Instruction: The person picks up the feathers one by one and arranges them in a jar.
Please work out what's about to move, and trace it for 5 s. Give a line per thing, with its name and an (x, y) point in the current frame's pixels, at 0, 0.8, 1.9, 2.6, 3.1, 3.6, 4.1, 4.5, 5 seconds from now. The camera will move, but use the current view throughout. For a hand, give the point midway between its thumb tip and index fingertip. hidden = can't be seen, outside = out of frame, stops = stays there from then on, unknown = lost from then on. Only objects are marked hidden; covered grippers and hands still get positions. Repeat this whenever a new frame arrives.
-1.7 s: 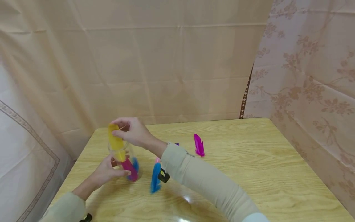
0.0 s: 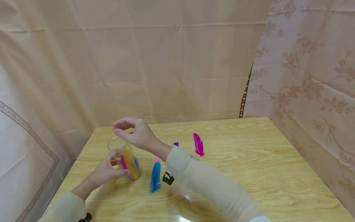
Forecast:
purple feather: (176, 144) (176, 144) (176, 144) (171, 151) (167, 150) stops
right hand: (114, 130) (148, 154) (160, 174) (159, 174) (158, 174) (160, 171) (159, 170) (160, 170) (163, 168)

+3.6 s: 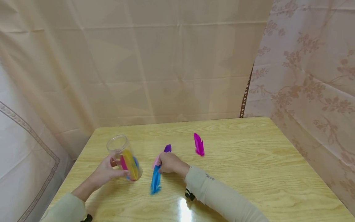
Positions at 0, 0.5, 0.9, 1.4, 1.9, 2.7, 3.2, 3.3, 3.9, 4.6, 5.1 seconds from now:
blue feather: (156, 179) (156, 180) (157, 180) (154, 180) (154, 180) (152, 179) (152, 176) (150, 175) (148, 172) (143, 163) (140, 157)
light pink feather: (156, 162) (156, 162) (156, 162) (156, 163) (157, 162) (155, 163) hidden hidden hidden (152, 181) (152, 181)
purple feather: (168, 150) (168, 150) (168, 150) (168, 150) (167, 149) (163, 161) stops
right hand: (160, 171) (159, 171) (160, 171) (163, 168) (163, 169) (159, 168) (155, 164) (154, 163) (152, 160) (149, 150) (148, 142)

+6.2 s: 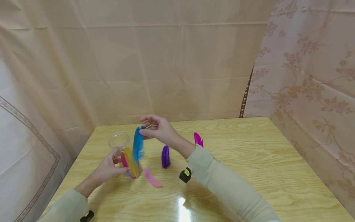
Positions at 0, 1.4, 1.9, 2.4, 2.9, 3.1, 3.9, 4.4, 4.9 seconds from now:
blue feather: (138, 144) (131, 138) (126, 133) (119, 132) (112, 126) (113, 124) (118, 138) (120, 143) (122, 145)
right hand: (140, 127) (128, 116) (121, 112) (115, 112) (112, 106) (112, 106) (112, 119) (114, 124) (115, 125)

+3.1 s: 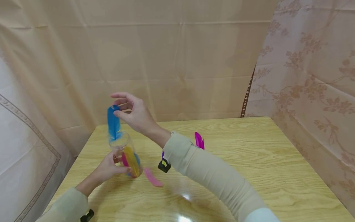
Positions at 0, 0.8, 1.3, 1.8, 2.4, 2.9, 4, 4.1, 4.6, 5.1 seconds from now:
blue feather: (114, 123) (118, 136) (121, 142) (122, 143) (130, 164) stops
right hand: (113, 105) (112, 117) (115, 123) (115, 124) (114, 125) (117, 120) (192, 125) (195, 128) (198, 142) (197, 143)

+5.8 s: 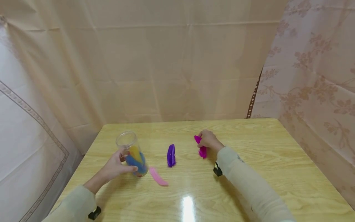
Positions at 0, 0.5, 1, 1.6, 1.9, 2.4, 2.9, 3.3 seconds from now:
magenta feather: (201, 147) (202, 147) (203, 147) (202, 145) (198, 142) (190, 139) (185, 139) (173, 133)
right hand: (199, 143) (199, 143) (199, 142) (198, 139) (194, 136) (185, 133) (178, 132) (166, 127)

